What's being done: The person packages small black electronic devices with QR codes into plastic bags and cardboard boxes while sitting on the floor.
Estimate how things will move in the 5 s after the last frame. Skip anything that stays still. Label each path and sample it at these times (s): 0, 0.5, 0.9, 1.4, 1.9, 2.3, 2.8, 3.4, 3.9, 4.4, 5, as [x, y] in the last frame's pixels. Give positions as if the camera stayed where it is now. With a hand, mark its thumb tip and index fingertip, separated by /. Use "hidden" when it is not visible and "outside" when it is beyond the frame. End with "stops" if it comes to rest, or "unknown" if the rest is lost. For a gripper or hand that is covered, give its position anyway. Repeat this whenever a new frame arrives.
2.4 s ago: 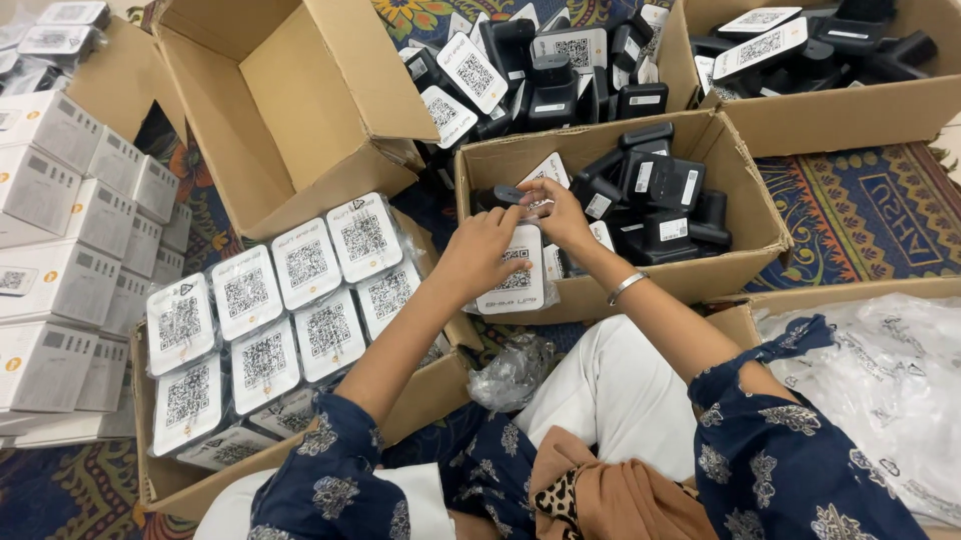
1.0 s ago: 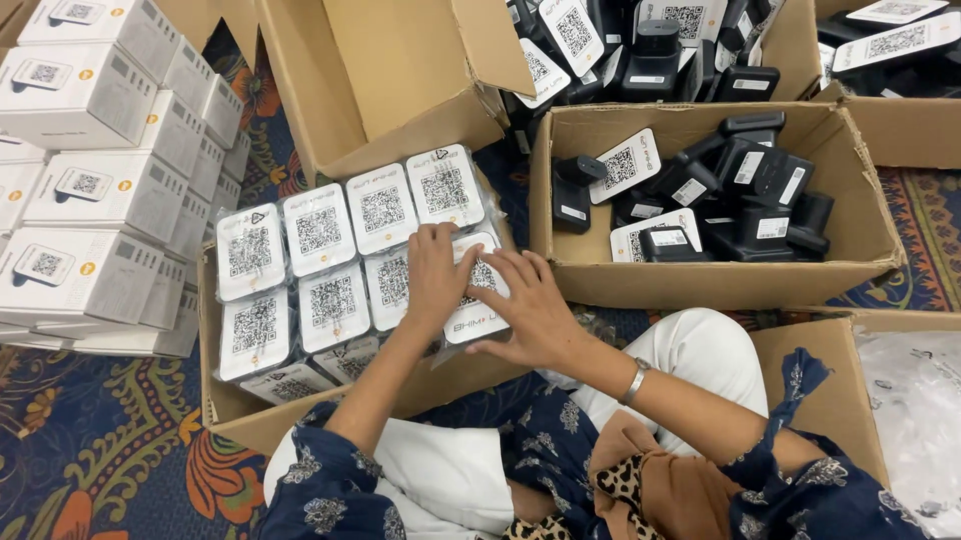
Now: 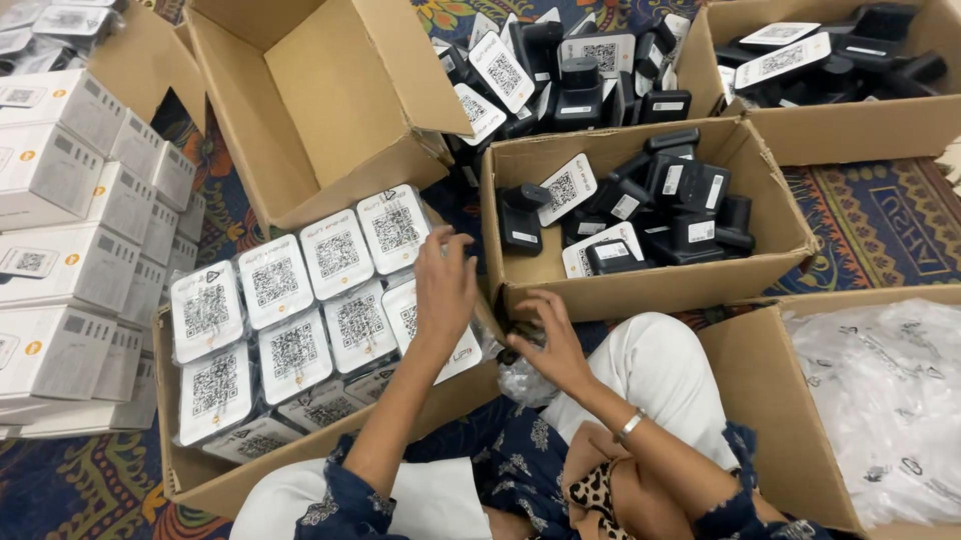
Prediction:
clear plastic bag: [526, 375] [541, 325] [565, 345] [540, 313] [545, 327] [567, 317] [565, 341] [570, 323] [488, 261] [570, 285] [544, 319]
left hand: [468, 262]/[463, 240] [507, 267]/[503, 252] [551, 288]/[550, 279] [530, 275]/[523, 285] [535, 291]/[526, 300] [524, 290]/[536, 285] [553, 287]/[546, 272] [530, 279]/[526, 296] [426, 258]/[447, 274] [467, 251]/[455, 227] [484, 261]/[484, 272]
right hand: [513, 333]/[519, 303] [563, 320]/[561, 309] [583, 313]/[583, 306] [622, 303]/[608, 301] [606, 308]/[610, 304] [615, 306]/[617, 290] [578, 328]/[585, 296] [651, 303]/[642, 306] [603, 309]/[557, 326] [636, 306]/[622, 283] [603, 336]/[599, 284]

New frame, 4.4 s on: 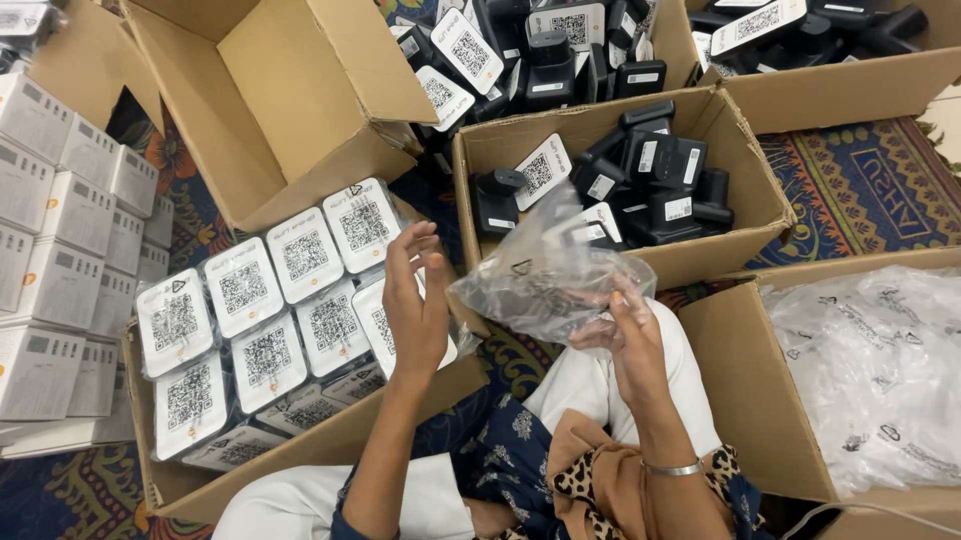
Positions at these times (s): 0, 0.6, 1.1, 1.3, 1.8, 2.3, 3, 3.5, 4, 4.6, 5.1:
clear plastic bag: [550, 276] [522, 314] [506, 301] [499, 287] [491, 274] [450, 244] [438, 244] [438, 253] [457, 261] [456, 257] [444, 284]
black device with white QR code face: [497, 202] [497, 202] [497, 202] [497, 202] [497, 202] [497, 202] [481, 169] [492, 206] [555, 269] [461, 369] [506, 352]
left hand: [433, 252]/[421, 226] [456, 258]/[459, 268] [448, 252]/[401, 225] [555, 315]/[515, 253] [483, 291]/[487, 279] [420, 265]/[434, 241] [419, 257]/[415, 232] [423, 273]/[424, 236] [461, 296]/[472, 245] [478, 301]/[500, 247] [486, 311]/[514, 263]
right hand: [618, 294]/[604, 270] [584, 327]/[580, 274] [621, 319]/[588, 276] [613, 321]/[582, 270] [612, 283]/[561, 262] [491, 243]/[507, 208] [500, 228]/[507, 208] [557, 194]/[556, 183] [630, 285]/[617, 263] [600, 301]/[582, 283] [597, 302]/[579, 315]

